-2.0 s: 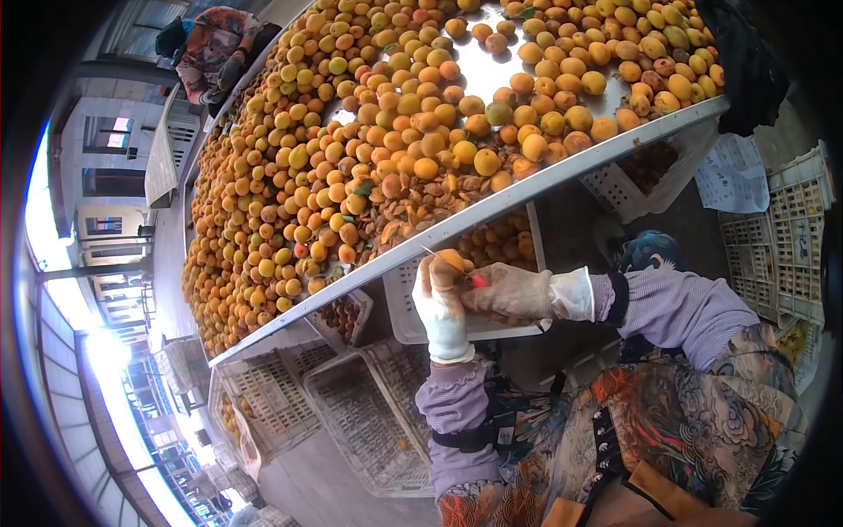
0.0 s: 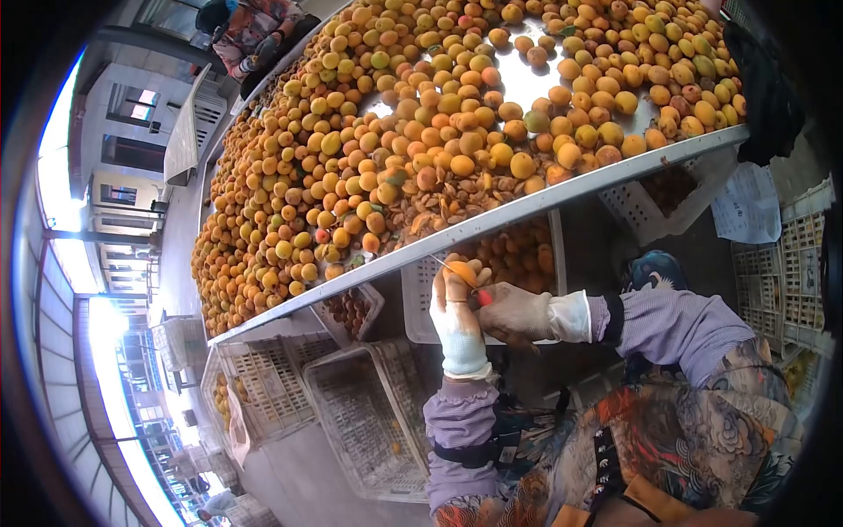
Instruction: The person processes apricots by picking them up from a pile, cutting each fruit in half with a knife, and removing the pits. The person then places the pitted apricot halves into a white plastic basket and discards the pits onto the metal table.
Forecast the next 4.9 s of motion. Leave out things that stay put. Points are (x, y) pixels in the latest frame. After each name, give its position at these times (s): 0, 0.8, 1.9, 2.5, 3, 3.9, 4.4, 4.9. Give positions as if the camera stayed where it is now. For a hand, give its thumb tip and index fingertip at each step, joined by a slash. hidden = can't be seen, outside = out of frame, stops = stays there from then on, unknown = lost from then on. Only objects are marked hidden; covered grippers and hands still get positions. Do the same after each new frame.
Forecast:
red-handled knife: (482, 296) (487, 273) (497, 248) (515, 205) (519, 197) (548, 178) (589, 144) (615, 132)
orange apricot: (460, 274) (438, 286) (524, 314) (512, 302) (521, 300) (531, 276) (510, 234) (441, 189)
left hand: (450, 274)/(463, 259) (417, 290)/(438, 270) (521, 295)/(523, 278) (479, 276)/(523, 295) (485, 273)/(530, 294) (502, 259)/(533, 270) (513, 227)/(511, 210) (421, 156)/(442, 166)
right hand: (482, 334)/(492, 333) (471, 293)/(475, 300) (476, 285)/(481, 289) (497, 197)/(494, 222) (498, 199)/(496, 226) (521, 171)/(518, 201) (565, 129)/(560, 157) (591, 114)/(585, 138)

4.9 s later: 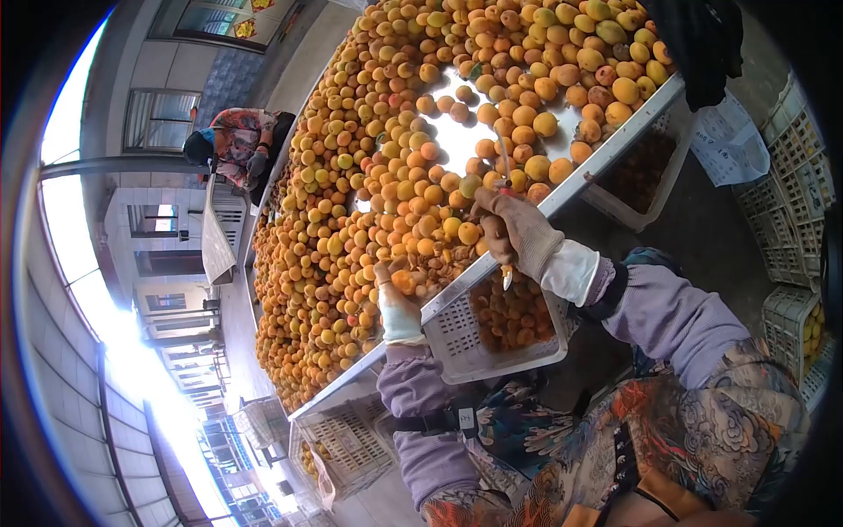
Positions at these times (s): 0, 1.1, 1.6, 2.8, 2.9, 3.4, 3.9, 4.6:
red-handled knife: (507, 194) (500, 190) (470, 255) (454, 328) (455, 325) (460, 331) (475, 332) (479, 330)
yellow apricot: (469, 233) (466, 239) (440, 292) (427, 324) (427, 326) (431, 329) (438, 332) (442, 324)
left hand: (380, 265)/(403, 260) (471, 243)/(449, 232) (433, 302)/(422, 280) (426, 337)/(416, 314) (421, 340)/(415, 313) (415, 345)/(426, 311) (421, 347)/(433, 312) (430, 335)/(445, 307)
right hand: (478, 192)/(481, 214) (484, 197)/(477, 213) (452, 265)/(464, 278) (443, 347)/(466, 353) (443, 346)/(466, 350) (451, 353)/(472, 353) (471, 356)/(482, 355) (474, 358)/(488, 355)

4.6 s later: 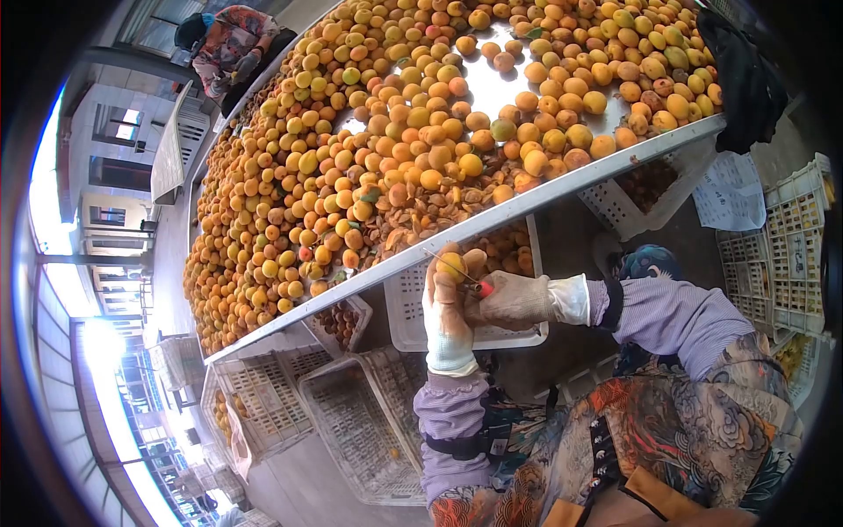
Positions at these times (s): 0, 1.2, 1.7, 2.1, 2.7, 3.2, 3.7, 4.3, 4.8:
red-handled knife: (483, 287) (484, 284) (486, 286) (488, 286) (481, 289) (481, 261) (476, 266) (481, 222) (490, 238)
yellow apricot: (450, 267) (460, 263) (461, 268) (467, 267) (462, 268) (435, 279) (444, 290) (453, 293) (472, 294)
left hand: (440, 276)/(454, 248) (452, 267)/(465, 246) (454, 269)/(466, 254) (449, 265)/(477, 261) (444, 265)/(472, 261) (429, 280)/(435, 268) (426, 283)/(439, 264) (413, 283)/(441, 260) (452, 281)/(473, 261)
right hand: (472, 319)/(486, 319) (478, 315)/(489, 315) (478, 316)/(496, 318) (478, 316)/(495, 318) (479, 323)/(494, 322) (462, 284)/(471, 295) (458, 283)/(456, 286) (463, 236)/(462, 246) (465, 256)/(459, 261)

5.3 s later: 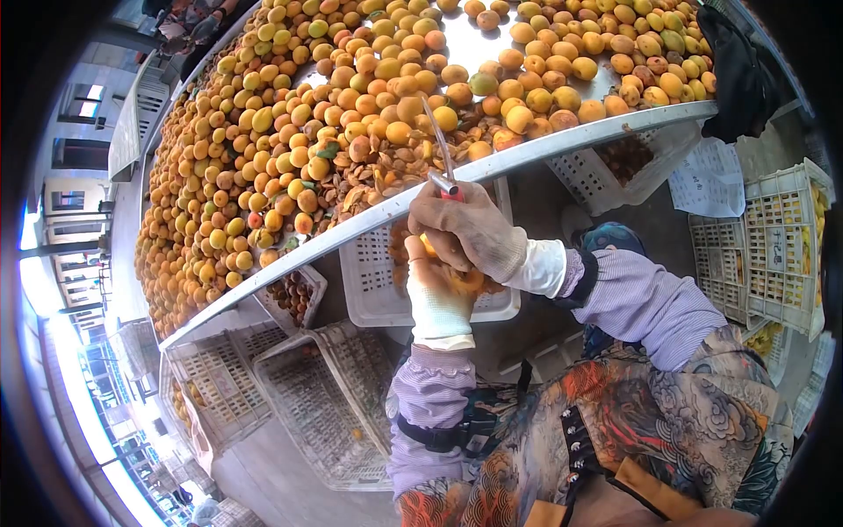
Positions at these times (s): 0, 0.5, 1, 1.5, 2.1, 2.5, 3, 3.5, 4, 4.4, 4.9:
red-handled knife: (453, 192) (494, 140) (563, 103) (509, 148) (532, 172) (531, 156) (493, 174) (513, 162) (528, 161) (480, 224) (452, 252)
yellow apricot: (445, 262) (454, 259) (425, 250) (393, 240) hidden hidden hidden hidden hidden hidden hidden
reddish-orange apricot: hidden hidden hidden hidden hidden hidden hidden (372, 91) (366, 102) (393, 205) (400, 237)
left hand: (434, 243)/(443, 223) (414, 235)/(450, 221) (320, 113)/(318, 118) (413, 234)/(390, 218) (331, 181)/(303, 176) (333, 156)/(310, 160) (388, 126)/(353, 110) (384, 100)/(366, 81) (376, 110)/(357, 94) (388, 220)/(378, 186) (370, 256)/(396, 213)
right hand: (421, 208)/(422, 225) (461, 143)/(460, 164) (534, 94)/(530, 114) (489, 152)/(488, 162) (524, 184)/(514, 205) (522, 161)/(508, 186) (487, 180)/(477, 204) (503, 174)/(492, 191) (517, 170)/(506, 177) (478, 225)/(472, 247) (457, 257)/(459, 280)

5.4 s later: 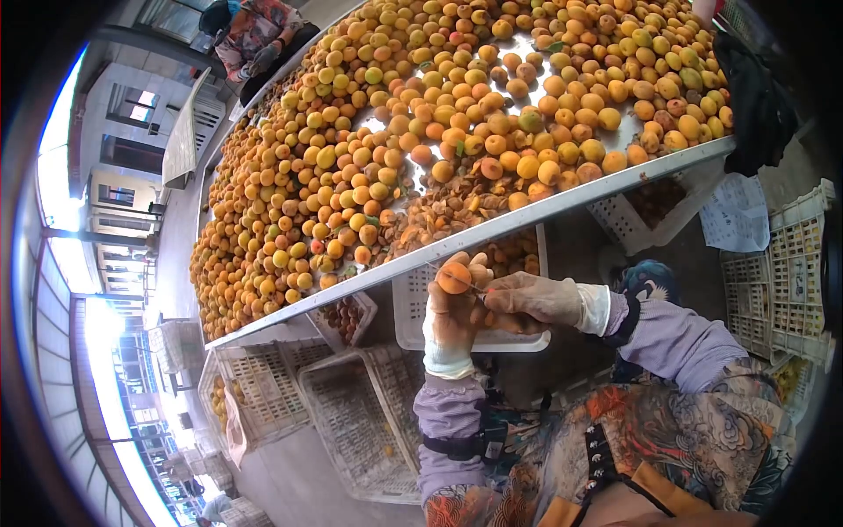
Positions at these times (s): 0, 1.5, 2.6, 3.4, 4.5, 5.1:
red-handled knife: (487, 295) (476, 291) (458, 303) (466, 275) (503, 211) (522, 192)
reddish-orange apricot: (454, 277) (460, 271) (446, 282) (443, 293) (479, 290) (484, 272)
left hand: (423, 283)/(459, 257) (445, 274)/(465, 263) (422, 284)/(457, 274) (408, 294)/(437, 276) (452, 278)/(483, 277) (457, 270)/(491, 263)
right hand: (491, 300)/(489, 322) (483, 291)/(487, 322) (465, 305)/(465, 335) (454, 289)/(456, 287) (474, 216)/(478, 241) (495, 188)/(500, 212)

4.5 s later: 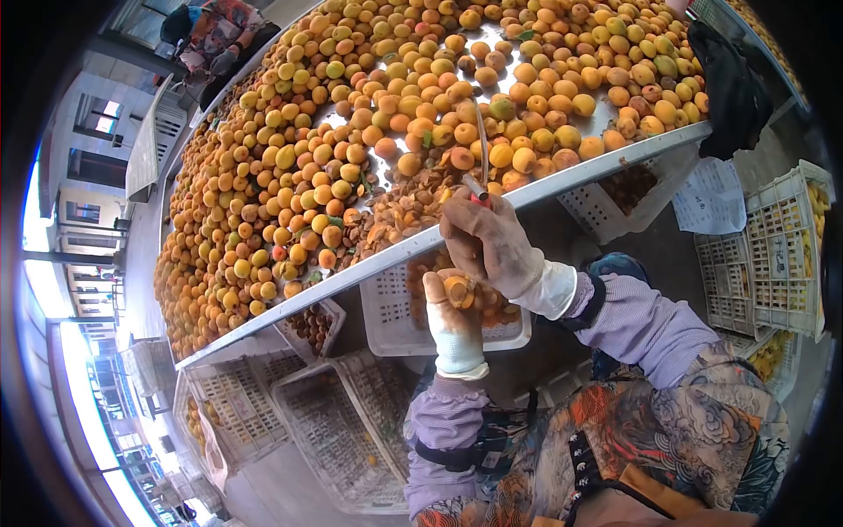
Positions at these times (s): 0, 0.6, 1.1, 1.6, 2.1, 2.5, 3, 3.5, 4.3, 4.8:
red-handled knife: (483, 199) (501, 179) (514, 164) (568, 127) (547, 133) (534, 138) (476, 245) (451, 279) stops
reddish-orange apricot: (458, 289) (461, 269) (476, 263) (406, 226) hidden hidden hidden hidden hidden hidden
yellow-orange apricot: (410, 165) (410, 165) (410, 165) (410, 165) (410, 165) (406, 155) (422, 251) (413, 274) (420, 272) (421, 265)
left hand: (428, 277)/(461, 274) (432, 268)/(468, 258) (461, 256)/(472, 244) (384, 197)/(412, 220) (418, 162)/(402, 157) (409, 153)/(400, 146) (423, 261)/(399, 226) (411, 289)/(395, 248) (415, 289)/(403, 245) (410, 279)/(419, 244)
right hand: (452, 206)/(457, 233) (471, 176)/(478, 202) (487, 155)/(487, 181) (548, 116)/(543, 142) (534, 132)/(523, 153) (522, 135)/(502, 156) (476, 258)/(469, 269) (456, 293)/(464, 315) (456, 290)/(469, 317) (448, 279)/(456, 312)

